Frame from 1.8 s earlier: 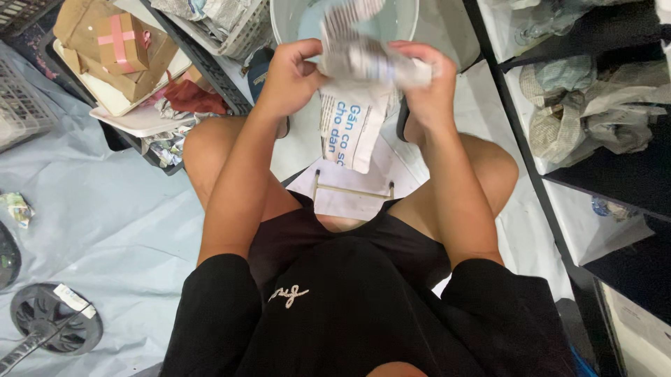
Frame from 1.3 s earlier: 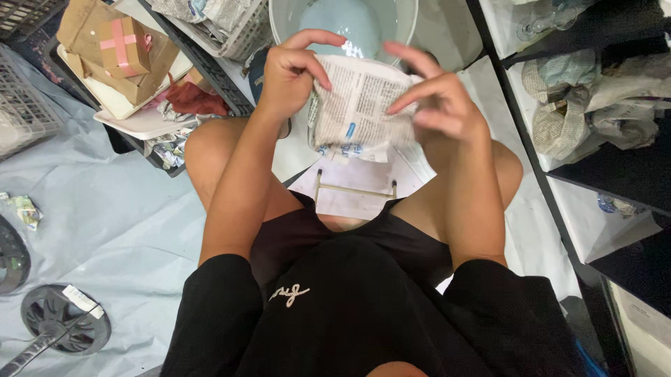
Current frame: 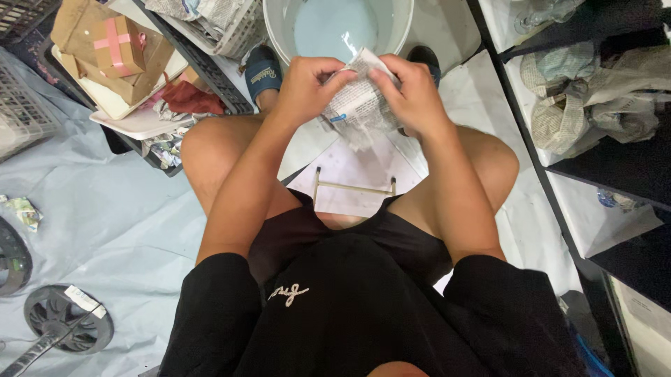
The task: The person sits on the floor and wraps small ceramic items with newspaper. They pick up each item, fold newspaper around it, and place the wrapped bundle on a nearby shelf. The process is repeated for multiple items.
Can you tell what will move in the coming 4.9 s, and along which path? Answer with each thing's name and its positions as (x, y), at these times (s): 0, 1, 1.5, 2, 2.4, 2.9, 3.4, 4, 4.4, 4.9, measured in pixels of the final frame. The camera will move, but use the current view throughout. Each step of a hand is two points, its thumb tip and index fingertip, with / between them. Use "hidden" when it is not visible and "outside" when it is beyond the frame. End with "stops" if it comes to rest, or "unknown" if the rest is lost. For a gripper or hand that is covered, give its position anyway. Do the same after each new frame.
newspaper sheet with blue headline: (362, 96) (359, 59) (357, 61) (355, 59) (348, 61) (355, 80) (362, 84) (379, 82) (389, 80) (328, 94)
small beige stool with metal frame: (344, 216) (344, 216) (344, 216) (344, 216) (344, 216) (344, 216) (344, 216) (344, 216) (344, 216) (320, 208)
left hand: (352, 75)/(350, 73) (347, 68)/(346, 54) (346, 74)/(340, 52) (339, 63)/(333, 44) (332, 65)/(327, 46) (335, 77)/(332, 57) (337, 104)/(347, 99) (366, 86)/(359, 84) (370, 132)/(365, 122) (382, 167)/(377, 161)
right hand: (373, 73)/(372, 63) (401, 51)/(391, 43) (391, 59)/(390, 44) (392, 59)/(392, 44) (389, 63)/(390, 49) (398, 75)/(397, 53) (404, 67)/(406, 41) (394, 52)/(394, 44) (425, 36)/(423, 36) (348, 48)/(347, 42)

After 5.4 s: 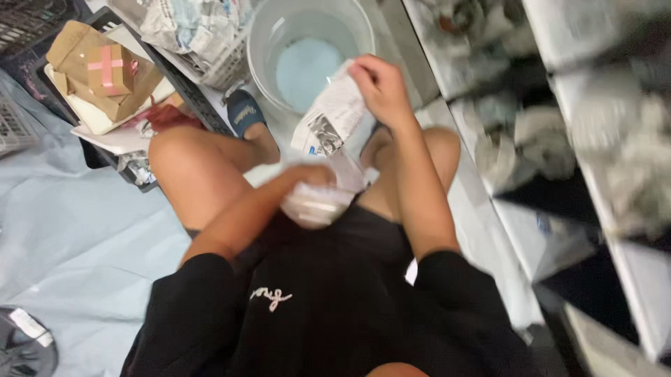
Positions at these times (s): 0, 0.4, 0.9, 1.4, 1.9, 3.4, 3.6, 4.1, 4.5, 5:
newspaper sheet with blue headline: (331, 113) (356, 171) (345, 136) (340, 101) (334, 99) (327, 112) (327, 113) (325, 113) (343, 114) (355, 112)
small beige stool with metal frame: (317, 205) (325, 227) stops
left hand: (336, 178)/(334, 174) (347, 163)/(349, 150) (343, 127)/(342, 122) (325, 111)/(323, 109) (320, 108)/(316, 106) (313, 115)/(316, 101) (304, 114)/(318, 102) (301, 114)/(317, 116) (326, 113)/(343, 95) (350, 116)/(355, 91)
right hand: (349, 74)/(349, 75) (369, 147)/(370, 141) (365, 106)/(364, 102) (363, 98)/(363, 84) (339, 105)/(338, 102) (340, 109)/(338, 102) (346, 108)/(337, 100) (333, 121)/(339, 109) (351, 113)/(351, 100) (369, 104)/(360, 102)

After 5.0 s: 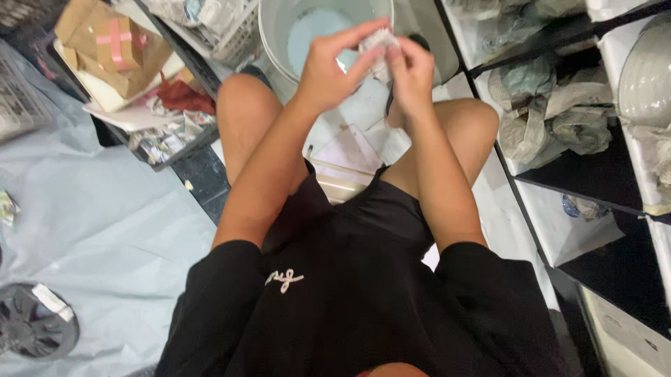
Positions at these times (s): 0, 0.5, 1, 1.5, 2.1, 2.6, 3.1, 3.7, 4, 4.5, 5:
newspaper sheet with blue headline: (379, 52) (348, 58) (342, 48) outside hidden hidden hidden hidden hidden hidden hidden
crumpled newspaper sheet: hidden hidden hidden hidden hidden hidden hidden hidden outside outside (395, 46)
left hand: (374, 51)/(382, 20) (335, 43)/(339, 32) (330, 35)/(332, 26) (353, 83)/(348, 53) (353, 106)/(357, 91) (412, 117)/(418, 106) (419, 109)/(437, 97) (412, 108)/(427, 99) (408, 110)/(422, 103) (414, 89)/(428, 81) (380, 69)/(377, 65)
right hand: (392, 47)/(382, 47) (361, 49)/(358, 53) (358, 45)/(356, 46) outside (348, 27)/outside outside outside outside outside outside (417, 43)/(420, 25)

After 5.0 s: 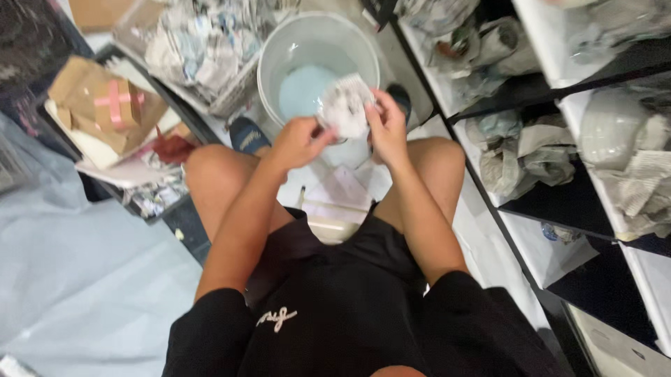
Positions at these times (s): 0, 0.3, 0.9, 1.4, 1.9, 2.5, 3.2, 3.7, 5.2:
crumpled newspaper sheet: (347, 106) (324, 96) (324, 105) (326, 98) (329, 118) (309, 108) (346, 114) (351, 104) (358, 112)
left hand: (335, 127)/(333, 123) (310, 103)/(306, 113) (306, 107)/(304, 123) (307, 107)/(312, 118) (310, 108)/(326, 102) (261, 86)/(292, 78) (311, 98)/(336, 97) (314, 80)/(335, 80) (325, 96)/(342, 98)
right hand: (367, 102)/(368, 87) (339, 106)/(344, 84) (348, 112)/(349, 108) (348, 117)/(351, 97) (336, 132)/(334, 119) (359, 125)/(348, 125) (356, 118)/(366, 113) (372, 124)/(379, 122) outside

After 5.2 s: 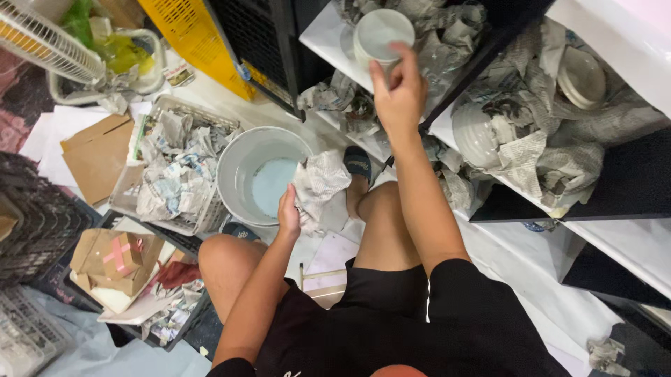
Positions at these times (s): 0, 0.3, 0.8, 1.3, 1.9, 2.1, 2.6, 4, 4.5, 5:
crumpled newspaper sheet: (319, 185) (300, 174) (290, 184) (301, 181) (277, 213) (274, 220) (304, 196) (294, 197) (295, 214) (302, 206)
left hand: (287, 185)/(303, 180) (267, 182)/(285, 170) (254, 198)/(262, 187) (266, 206)/(263, 192) (253, 211)/(258, 204) (258, 212)/(263, 207) (235, 203)/(221, 193) (264, 207)/(265, 200) (263, 223)/(264, 213) (256, 224)/(265, 219)
right hand: (372, 65)/(387, 53) (321, 162)/(332, 127) (306, 181)/(310, 176) (311, 188)/(309, 176) (302, 203)/(306, 163) (298, 228)/(285, 188) (329, 180)/(320, 177) (317, 181)/(315, 183) (320, 195)/(315, 191) (337, 175)/(329, 175)

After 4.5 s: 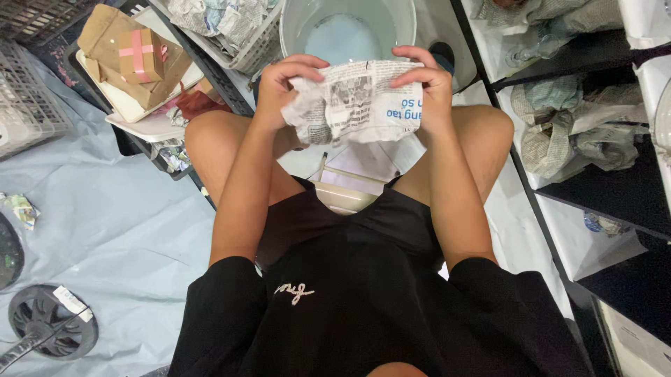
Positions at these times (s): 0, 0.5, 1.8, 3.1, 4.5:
crumpled newspaper sheet: (354, 102) (368, 95) (373, 104) (364, 71) (375, 85)
left hand: (311, 93)/(320, 82) (302, 91)/(320, 90) (357, 93)/(356, 82) (338, 65)/(340, 63) (345, 81)/(345, 71)
right hand: (394, 92)/(392, 83) (427, 75)/(419, 71) (403, 69)/(402, 62) (408, 81)/(434, 38) (387, 88)/(387, 76)

